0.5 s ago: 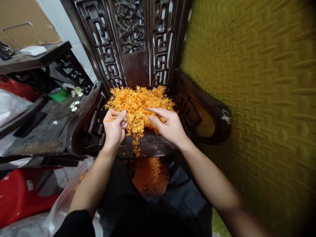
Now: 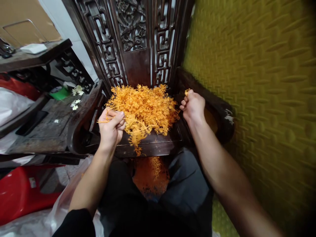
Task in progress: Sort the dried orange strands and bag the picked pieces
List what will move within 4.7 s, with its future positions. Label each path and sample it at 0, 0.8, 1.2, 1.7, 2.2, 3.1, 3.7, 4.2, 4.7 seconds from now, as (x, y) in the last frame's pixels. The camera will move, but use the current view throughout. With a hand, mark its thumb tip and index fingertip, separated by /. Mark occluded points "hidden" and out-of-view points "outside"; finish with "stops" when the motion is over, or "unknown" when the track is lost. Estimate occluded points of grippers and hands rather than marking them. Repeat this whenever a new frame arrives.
branched orange sprig: (129, 124) (134, 122) (133, 123) (123, 120) (134, 119) (127, 121) (137, 121) (126, 119) (137, 122)
handful of small orange pieces: (187, 93) (153, 124) (162, 119) (174, 113) (173, 111) (172, 108) (151, 128) (182, 115) hidden
right hand: (184, 86)/(185, 98) (139, 130)/(149, 120) (141, 123)/(146, 121) (164, 109)/(166, 110) (149, 116)/(148, 120) (164, 101)/(166, 109) (138, 129)/(139, 117) (177, 110)/(173, 111) (140, 126)/(140, 121)

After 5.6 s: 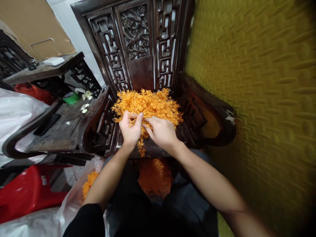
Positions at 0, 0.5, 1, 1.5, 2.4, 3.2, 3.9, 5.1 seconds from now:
branched orange sprig: (140, 122) (140, 124) (138, 123) (131, 124) (138, 126) (134, 119) (136, 124) (138, 127)
handful of small orange pieces: hidden hidden (157, 125) (176, 115) (150, 128) (165, 132) (149, 126) (157, 126)
left hand: (141, 113)/(137, 119) (143, 114)/(137, 121) (137, 112)/(132, 118) (123, 109)/(118, 116) (142, 113)/(133, 120) (135, 106)/(129, 113) (133, 109)/(129, 116) (130, 109)/(126, 116)
right hand: (145, 125)/(144, 121) (145, 131)/(145, 131) (148, 126)/(149, 129) (165, 115)/(170, 114) (143, 128)/(141, 127) (153, 126)/(157, 130) (139, 122)/(139, 118) (146, 126)/(144, 127)

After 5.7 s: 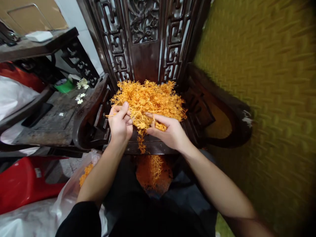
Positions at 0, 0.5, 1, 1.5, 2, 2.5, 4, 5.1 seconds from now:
branched orange sprig: (137, 120) (130, 120) (147, 123) (142, 120) (121, 107) (115, 114) (107, 114) (105, 117)
handful of small orange pieces: (160, 126) (176, 123) (162, 123) (170, 119) (181, 113) (214, 109) (213, 109) (184, 118)
left hand: (131, 101)/(123, 114) (116, 99)/(110, 111) (141, 106)/(134, 115) (138, 107)/(131, 115) (119, 103)/(114, 110) (118, 105)/(114, 113) (112, 102)/(109, 113) (106, 103)/(104, 115)
right hand: (145, 129)/(143, 119) (165, 120)/(166, 122) (148, 125)/(148, 122) (160, 115)/(163, 120) (171, 111)/(169, 108) (197, 99)/(196, 109) (199, 100)/(193, 109) (180, 106)/(184, 108)

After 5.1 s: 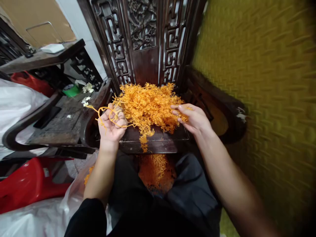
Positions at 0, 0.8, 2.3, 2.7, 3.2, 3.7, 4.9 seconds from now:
branched orange sprig: (110, 116) (106, 115) (110, 114) (114, 115) (74, 98) hidden hidden
handful of small orange pieces: (182, 117) (158, 129) (162, 135) (155, 137) (165, 140) (187, 123) (86, 150)
left hand: (112, 104)/(109, 114) (107, 103)/(105, 115) (107, 103)/(106, 116) (112, 102)/(110, 115) (80, 98)/(82, 104) (138, 116)/(132, 113) (96, 147)/(91, 154)
right hand: (178, 105)/(182, 108) (151, 124)/(154, 128) (152, 134)/(154, 135) (148, 125)/(144, 134) (153, 142)/(157, 149) (181, 113)/(176, 107) (127, 132)/(102, 155)

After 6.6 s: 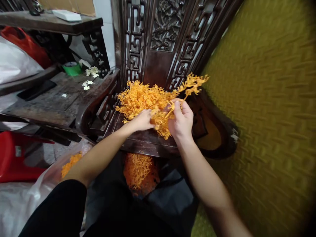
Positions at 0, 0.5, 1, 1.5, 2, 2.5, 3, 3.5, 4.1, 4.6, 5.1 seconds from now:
leafy orange sprig: (175, 104) (227, 103) (230, 97) (149, 134) (158, 130) (157, 125) (154, 130) (158, 136) (149, 128) (147, 122) (139, 113)
right hand: (177, 101)/(169, 102) (252, 85)/(244, 85) (212, 88)/(205, 89) (148, 129)/(149, 134) (187, 103)/(179, 107) (176, 106)/(173, 105) (162, 110)/(155, 121) unknown

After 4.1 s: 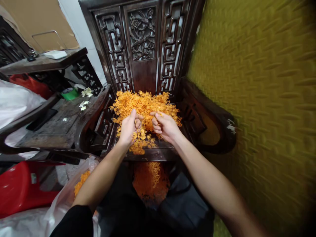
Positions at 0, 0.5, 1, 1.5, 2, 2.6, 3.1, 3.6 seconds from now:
leafy orange sprig: (140, 137) (138, 131) (128, 124) (140, 131) (146, 139) (140, 150) (135, 155) (139, 141)
left hand: (137, 109)/(142, 120) (151, 121)/(150, 117) (126, 102)/(124, 107) (145, 116)/(144, 117) (153, 122)/(153, 126) (148, 128)/(155, 145) (142, 120)/(142, 145) (126, 106)/(135, 117)
right hand: (154, 114)/(151, 115) (147, 119)/(150, 125) (147, 121)/(142, 126) (157, 120)/(154, 114) (171, 100)/(169, 110) (151, 127)/(146, 128) (174, 108)/(174, 111) (148, 124)/(149, 126)

